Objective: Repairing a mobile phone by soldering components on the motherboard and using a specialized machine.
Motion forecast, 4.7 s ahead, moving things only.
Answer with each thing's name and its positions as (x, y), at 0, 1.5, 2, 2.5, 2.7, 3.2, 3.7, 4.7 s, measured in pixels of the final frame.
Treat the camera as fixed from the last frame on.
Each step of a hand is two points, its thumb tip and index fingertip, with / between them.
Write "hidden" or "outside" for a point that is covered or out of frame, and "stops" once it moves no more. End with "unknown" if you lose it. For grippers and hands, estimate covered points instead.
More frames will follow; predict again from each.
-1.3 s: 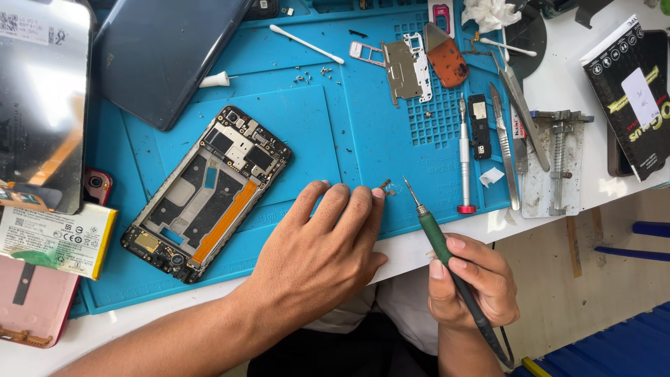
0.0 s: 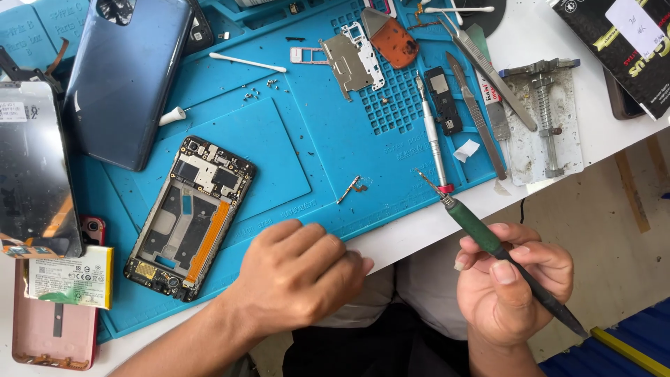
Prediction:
green-handled soldering iron: (492, 246) (517, 257) (513, 258) (510, 257) (511, 258) (512, 257) (514, 259) (599, 273)
small thin flex cable: (351, 188) (362, 263) (360, 250) (363, 241) (360, 240) (279, 192) (218, 156) hidden
left hand: (375, 257)/(343, 266) (328, 296)/(354, 274) (335, 271)/(341, 261) (346, 252)/(341, 253) (342, 249)/(336, 255) (265, 197)/(267, 218) (212, 173)/(208, 191) (366, 131)/(354, 130)
right hand: (501, 266)/(519, 259) (529, 281)/(542, 271) (522, 277)/(537, 270) (518, 278)/(532, 271) (518, 279)/(533, 272) (521, 281)/(536, 273) (522, 281)/(539, 273) (604, 297)/(625, 293)

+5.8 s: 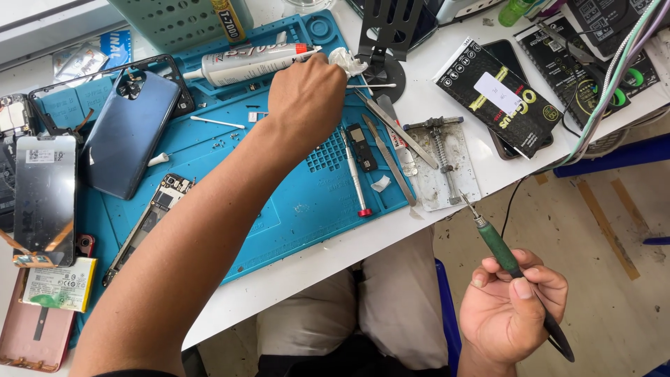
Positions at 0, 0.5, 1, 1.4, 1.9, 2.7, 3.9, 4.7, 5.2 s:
green-handled soldering iron: (509, 263) (505, 260) (465, 239) (401, 233) (373, 233) (308, 214) (299, 205) stops
small thin flex cable: (193, 182) (193, 182) (193, 182) (193, 182) (193, 182) (204, 207) (221, 219) (234, 231) (231, 230)
left hand: (323, 93)/(328, 89) (319, 116)/(320, 104) (268, 293)/(271, 278) (154, 226)/(144, 243) (174, 206)/(173, 226) (182, 218)/(171, 222) (207, 231)/(201, 231) (219, 247)/(216, 242) (213, 245)/(206, 244)
right hand: (517, 287)/(528, 280) (512, 286)/(522, 278) (470, 270)/(478, 261) (423, 277)/(415, 250) (390, 273)/(386, 253) (348, 246)/(318, 220) (339, 235)/(323, 204) (329, 254)/(294, 215) (314, 220)/(314, 203)

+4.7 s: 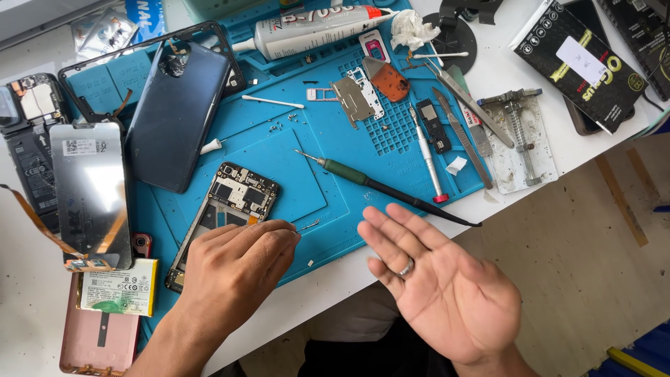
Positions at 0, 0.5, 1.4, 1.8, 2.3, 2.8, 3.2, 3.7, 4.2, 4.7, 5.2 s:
small thin flex cable: (308, 225) (305, 225) (314, 232) (318, 255) (328, 274) (334, 280) (331, 280) (329, 283) (328, 282) (329, 280) (329, 276)
left hand: (298, 244)/(294, 240) (294, 243)/(286, 242) (301, 244)/(296, 249) (307, 267)/(307, 259) (310, 274)/(296, 272) (315, 287)/(304, 271) (313, 289)/(302, 271) (300, 292)/(306, 277) (299, 293)/(307, 276) (304, 289)/(308, 276) (312, 283)/(308, 272)
right hand: (462, 255)/(389, 208) (390, 210)/(392, 191) (390, 223)/(396, 204) (330, 257)/(317, 238) (346, 272)/(347, 259) (351, 277)/(353, 265) (348, 277)/(349, 266) (348, 279)/(348, 270) (346, 279)/(347, 271) (346, 278)/(347, 271) (345, 277)/(346, 263)

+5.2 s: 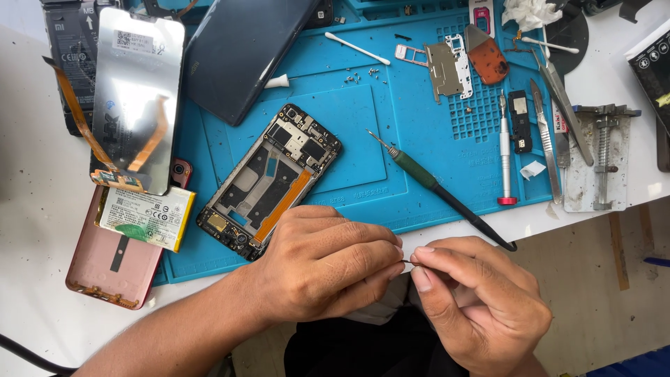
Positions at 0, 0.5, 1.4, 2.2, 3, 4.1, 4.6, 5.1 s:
small green bottle: hidden hidden outside outside outside hidden (489, 312) (470, 276)
left hand: (404, 266)/(398, 252) (401, 262)/(397, 250) (291, 186)/(274, 199) (279, 182)/(276, 196) (296, 185)/(279, 195) (331, 371)/outside unknown
right hand: (420, 265)/(423, 250) (426, 262)/(427, 246) outside outside outside unknown

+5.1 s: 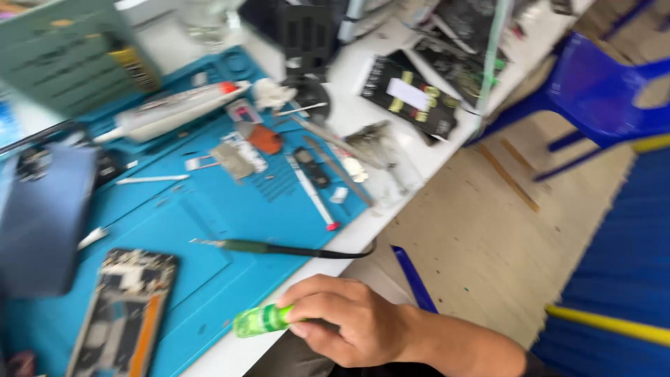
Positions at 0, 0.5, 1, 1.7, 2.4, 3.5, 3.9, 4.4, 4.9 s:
small green bottle: (263, 319) outside hidden hidden hidden hidden hidden hidden hidden
dark organizer drawer with pale gray front: (368, 23) hidden hidden hidden (369, 11) (430, 30) (436, 37) (436, 38) (424, 56)
left hand: (289, 372)/(283, 374) outside outside outside (341, 341)/(311, 360) (338, 336)/(313, 353) (338, 337)/(316, 351) stops
right hand: (298, 326)/(290, 317) outside outside (297, 334)/(287, 317) outside (439, 24)/(450, 34) (435, 39)/(460, 50) (441, 56)/(459, 43) (406, 14)/(376, 18)

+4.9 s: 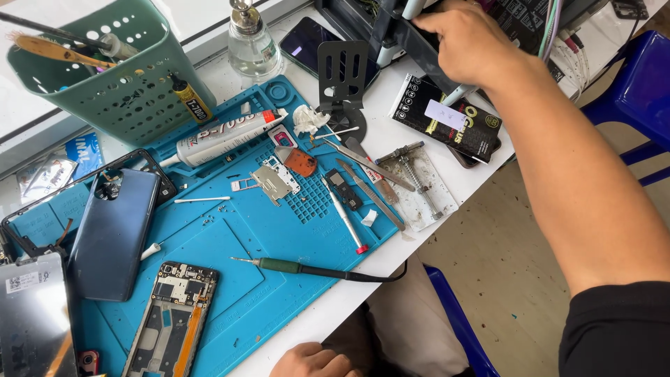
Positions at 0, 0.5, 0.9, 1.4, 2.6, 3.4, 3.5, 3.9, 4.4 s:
small clear plastic packet: hidden hidden hidden hidden hidden hidden hidden (456, 26) (470, 92)
right hand: (444, 37)/(414, 41) (461, 47)/(428, 46) (456, 42)/(413, 16) unknown

